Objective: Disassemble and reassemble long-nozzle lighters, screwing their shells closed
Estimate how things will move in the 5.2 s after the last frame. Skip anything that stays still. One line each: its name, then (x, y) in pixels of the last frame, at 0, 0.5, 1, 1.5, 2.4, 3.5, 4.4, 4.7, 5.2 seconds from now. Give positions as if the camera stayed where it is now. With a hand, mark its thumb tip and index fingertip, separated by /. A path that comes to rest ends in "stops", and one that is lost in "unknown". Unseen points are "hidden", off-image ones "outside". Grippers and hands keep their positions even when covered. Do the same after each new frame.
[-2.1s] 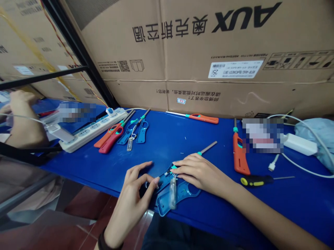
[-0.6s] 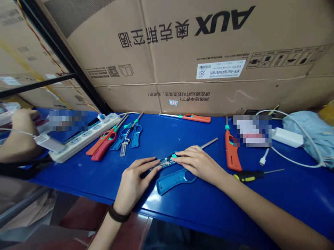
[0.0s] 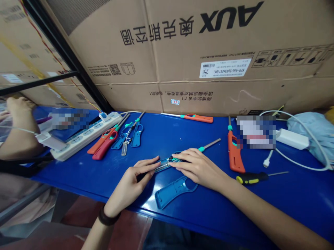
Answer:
open blue long-nozzle lighter: (171, 161) (172, 161) (171, 162) (174, 162) (176, 161) (178, 161) (180, 161) stops
blue lighter shell half: (175, 190) (175, 190) (175, 190) (176, 196) (179, 177) stops
left hand: (155, 171)/(164, 164) (159, 169)/(164, 161) (166, 164)/(166, 161) (162, 170)/(163, 167) (173, 167)/(174, 164) stops
right hand: (179, 169)/(169, 165) (179, 168)/(170, 165) (179, 169)/(170, 167) (185, 159)/(181, 157) (185, 162)/(183, 162) (185, 160)/(184, 160) (189, 157)/(190, 158) (192, 157)/(193, 159) (200, 158)/(196, 156)

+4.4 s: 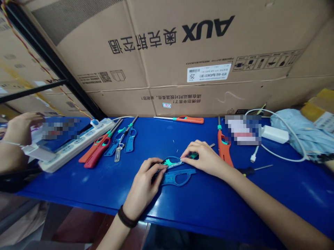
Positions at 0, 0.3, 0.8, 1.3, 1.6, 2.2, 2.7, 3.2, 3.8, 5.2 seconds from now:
open blue long-nozzle lighter: (173, 163) (173, 163) (175, 163) (175, 163) (175, 163) (174, 162) (180, 158) (183, 157) stops
left hand: (164, 169)/(168, 169) (164, 169)/(168, 168) (165, 170)/(168, 168) (165, 170)/(168, 168) (164, 170)/(168, 168) (165, 170)/(168, 166) (183, 162)/(182, 159) (185, 159)/(186, 158) (182, 157)/(183, 157) (182, 157)/(185, 154)
right hand: (181, 158)/(183, 160) (185, 158)/(186, 160) (192, 159)/(188, 157) (188, 160)/(184, 158) (189, 159)/(187, 159) (188, 157)/(186, 158) (189, 156)/(185, 157) (189, 153)/(187, 154) stops

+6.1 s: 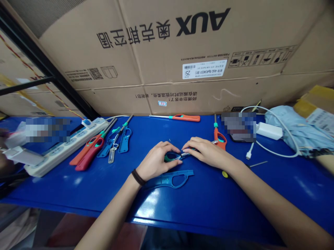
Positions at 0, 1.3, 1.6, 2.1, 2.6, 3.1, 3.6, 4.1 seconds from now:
right hand: (185, 150)/(183, 151) (185, 153)/(184, 153) (185, 153)/(184, 153) (185, 154)/(182, 153) (184, 157)/(183, 153) (185, 151)/(184, 152) stops

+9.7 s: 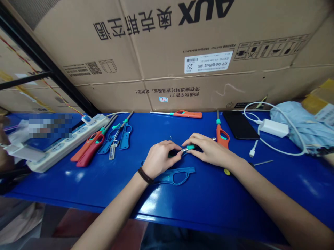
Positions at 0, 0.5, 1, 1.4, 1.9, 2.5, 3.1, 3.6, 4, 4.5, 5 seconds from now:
left hand: (182, 153)/(183, 152) (182, 155)/(182, 153) (178, 158)/(178, 152) (179, 159)/(181, 154) (180, 159)/(182, 155) (179, 160)/(182, 156) (177, 161)/(180, 156) (179, 161)/(182, 154) stops
right hand: (189, 151)/(183, 148) (188, 151)/(185, 152) (187, 153)/(183, 153) (187, 154)/(183, 154) (189, 154)/(182, 155) (186, 153)/(181, 155) (189, 162)/(179, 147) (190, 154)/(185, 154) (187, 155)/(184, 155) (188, 157)/(186, 154) (190, 155)/(190, 154)

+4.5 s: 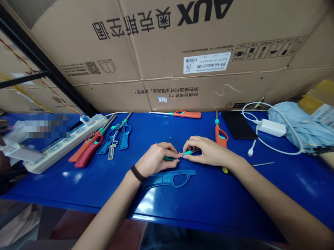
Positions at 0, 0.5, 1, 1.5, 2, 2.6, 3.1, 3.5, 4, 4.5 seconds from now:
open blue long-nozzle lighter: (180, 157) (180, 156) (174, 155) (174, 152) (175, 155) (174, 156) (174, 156) (174, 155) (179, 153) (180, 155)
left hand: (179, 161)/(184, 158) (180, 161)/(184, 155) (170, 162)/(169, 153) (171, 157)/(172, 149) (175, 162)/(176, 153) (174, 162)/(176, 153) (174, 162)/(175, 153) (176, 162)/(177, 152) (178, 158)/(181, 148) (178, 159)/(182, 150)
right hand: (187, 156)/(185, 154) (190, 154)/(189, 153) (187, 153)/(187, 153) (188, 149)/(184, 149) (188, 151)/(182, 151) (188, 152)/(181, 151) stops

